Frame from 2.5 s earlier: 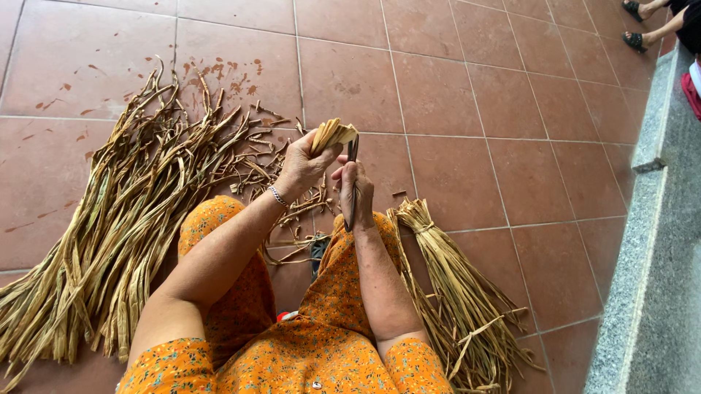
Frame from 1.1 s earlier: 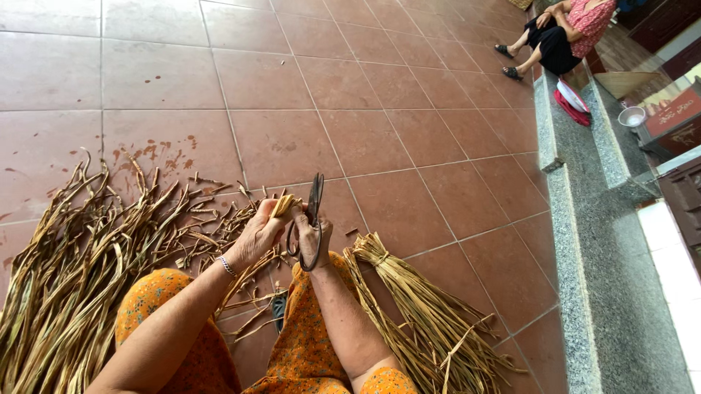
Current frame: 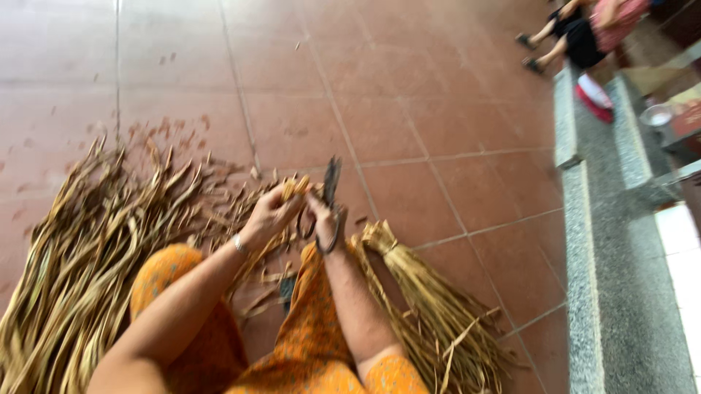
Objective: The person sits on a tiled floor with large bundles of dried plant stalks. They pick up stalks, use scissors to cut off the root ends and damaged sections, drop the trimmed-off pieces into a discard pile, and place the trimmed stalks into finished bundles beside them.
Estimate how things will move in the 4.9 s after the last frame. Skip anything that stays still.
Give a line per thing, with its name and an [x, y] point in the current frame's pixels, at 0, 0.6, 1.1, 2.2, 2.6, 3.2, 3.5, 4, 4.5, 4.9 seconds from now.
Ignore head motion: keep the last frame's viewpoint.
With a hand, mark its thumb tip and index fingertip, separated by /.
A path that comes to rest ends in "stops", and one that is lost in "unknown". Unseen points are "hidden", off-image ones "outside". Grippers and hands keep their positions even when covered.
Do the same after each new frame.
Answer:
bunch of dried stalks: [288, 195] [299, 190] [296, 191] [306, 191] [310, 191] [304, 192] [297, 191] [292, 197] [303, 194] [302, 201]
right hand: [310, 193]/[309, 196] [316, 187]/[313, 193] [311, 189]/[307, 191] [309, 185]/[303, 191] [316, 182]/[308, 188] [310, 189]/[305, 192] [324, 185]/[324, 175] [302, 194]/[306, 183] [303, 198]/[301, 192] [310, 194]/[306, 201]

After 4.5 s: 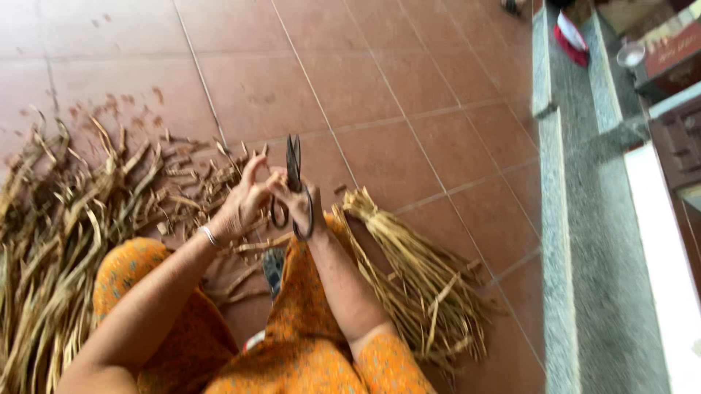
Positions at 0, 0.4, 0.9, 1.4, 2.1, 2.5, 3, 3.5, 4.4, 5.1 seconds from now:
black metal scissors: [294, 184] [296, 183] [305, 197] [254, 294] [257, 307] [261, 322] [265, 250] [295, 168] [278, 188] [295, 177]
bunch of dried stalks: [275, 178] [275, 186] [253, 174] [190, 178] [199, 177] [198, 177] [197, 143] [230, 162] [208, 155] [207, 162]
left hand: [270, 191]/[281, 172] [275, 187]/[273, 163] [235, 154]/[270, 164] [153, 113]/[170, 117] [151, 84]/[162, 86] [154, 88]/[167, 90] [216, 125]/[221, 126] [245, 161]/[248, 161] [220, 144]/[224, 144] [219, 159]/[226, 160]
right hand: [274, 184]/[272, 176] [283, 178]/[279, 186] [285, 187]/[283, 185] [251, 291]/[255, 285] [269, 304]/[269, 302] [267, 317]/[271, 313] [261, 257]/[259, 249] [291, 163]/[283, 157] [297, 179]/[258, 185] [312, 169]/[278, 166]

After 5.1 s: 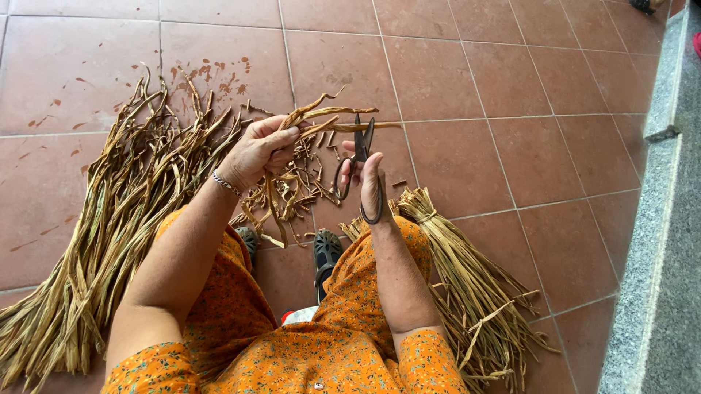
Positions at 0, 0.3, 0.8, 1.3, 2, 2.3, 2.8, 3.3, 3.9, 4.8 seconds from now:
black metal scissors: [360, 161] [369, 161] [360, 160] [375, 159] [358, 170] [369, 160] [361, 155] [332, 142] [338, 138] [380, 146]
bunch of dried stalks: [283, 131] [281, 130] [283, 129] [289, 137] [300, 165] [306, 150] [302, 118] [318, 134] [316, 136] [329, 158]
left hand: [293, 131]/[300, 132] [290, 130]/[298, 129] [291, 134]/[302, 133] [293, 134]/[305, 142] [305, 168]/[318, 168] [304, 150]/[318, 151] [300, 124]/[311, 113] [311, 155]/[328, 118] [308, 167]/[326, 116] [322, 184]/[327, 173]
right hand: [379, 156]/[345, 147] [382, 158]/[353, 148] [379, 155]/[345, 150] [386, 157]/[360, 156] [361, 170]/[342, 155] [374, 159]/[357, 156] [348, 145]/[345, 159] [314, 137]/[318, 136] [318, 132]/[321, 138] [367, 130]/[363, 143]

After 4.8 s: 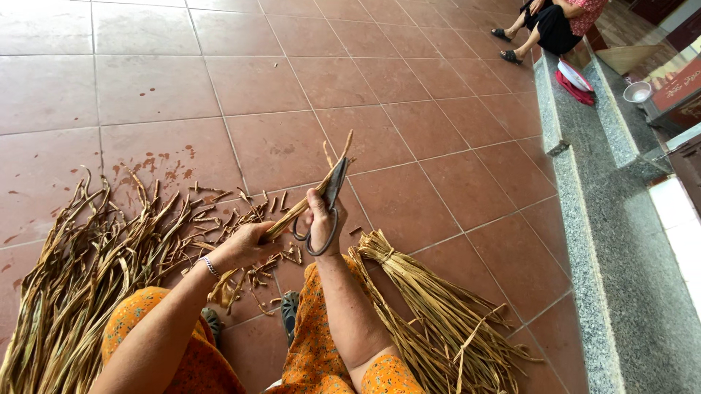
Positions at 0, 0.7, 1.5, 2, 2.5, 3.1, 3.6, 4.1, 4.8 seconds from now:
black metal scissors: [328, 201] [342, 195] [351, 195] [355, 194] [460, 276] outside outside [488, 371] [283, 180]
bunch of dried stalks: [285, 221] [288, 219] [289, 220] [293, 215] [350, 250] [387, 348] hidden hidden hidden
left hand: [282, 247]/[285, 236] [279, 246]/[272, 240] [279, 245]/[274, 237] [280, 235]/[276, 233] [268, 239]/[261, 237] [333, 272]/[348, 249] [254, 261]/[257, 245] [81, 315]/[66, 308] outside
right hand: [313, 190]/[312, 202] [329, 184]/[327, 194] [341, 181]/[338, 190] [345, 180]/[342, 189] [458, 259]/[453, 265] [478, 387]/outside outside [494, 343]/[482, 349] [284, 162]/[274, 177]

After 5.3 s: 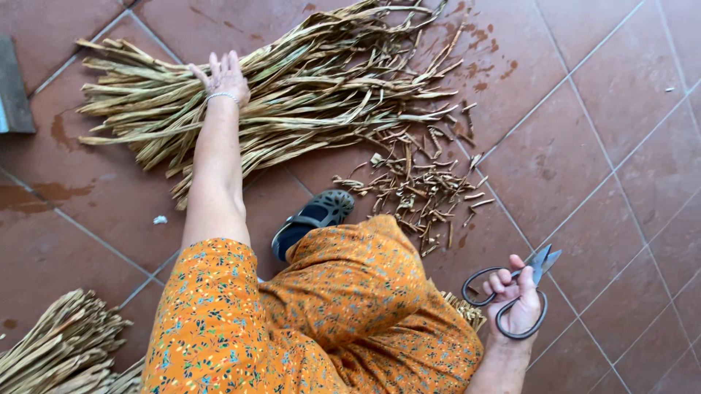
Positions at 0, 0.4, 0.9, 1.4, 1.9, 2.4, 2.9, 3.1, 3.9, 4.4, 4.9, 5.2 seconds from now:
black metal scissors: [519, 280] [521, 286] [515, 299] [516, 297] [518, 314] [513, 324] [535, 355] [532, 377] [550, 383] [549, 385] [546, 376] [546, 373]
bunch of dried stalks: hidden [257, 55] [264, 112] [269, 124] [284, 110] [282, 65] [480, 125] [572, 197] [517, 339] [520, 345] [514, 335] [506, 331]
left hand: [242, 87]/[232, 38] [247, 57]/[247, 44] [272, 144]/[261, 113] [280, 139]/[276, 115] [281, 129]/[289, 111] [279, 106]/[271, 97] [525, 6]/[515, 47] [612, 109]/[599, 145] [462, 296]/[425, 311] [500, 345]/[500, 332] [492, 329]/[492, 320] [491, 331]/[485, 318]
right hand: [532, 270]/[514, 260] [525, 276]/[510, 263] [519, 288]/[508, 275] [515, 284]/[509, 272] [516, 299]/[509, 289] [511, 313]/[506, 302] [544, 350]/[536, 328] [538, 373]/[533, 349] [551, 355]/[559, 369] [551, 367]/[551, 359] [540, 350]/[545, 355] [536, 348]/[547, 352]

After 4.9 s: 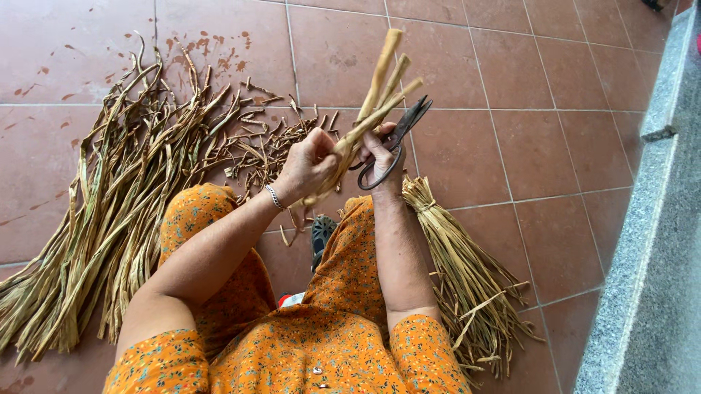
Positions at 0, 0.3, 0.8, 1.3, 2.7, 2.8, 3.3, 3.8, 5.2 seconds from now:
black metal scissors: [394, 139] [392, 138] [407, 142] [395, 145] [349, 145] [346, 153] [314, 175] [314, 193] [382, 150]
bunch of dried stalks: [350, 142] [347, 147] [361, 148] [352, 152] [324, 136] [328, 140] [307, 153] [314, 143] [328, 170]
left hand: [337, 155]/[331, 150] [343, 157]/[333, 156] [338, 171]/[335, 157] [337, 139]/[338, 134] [336, 124]/[338, 118] [337, 133]/[340, 131] [319, 123]/[326, 125] [324, 110]/[330, 111] [351, 157]/[355, 166]
right hand: [369, 130]/[381, 130] [365, 133]/[377, 127] [383, 133]/[398, 130] [368, 131]/[384, 131] [348, 141]/[343, 144] [340, 146]/[339, 142] [312, 174]/[314, 162] [318, 194]/[316, 185] [366, 148]/[364, 148]

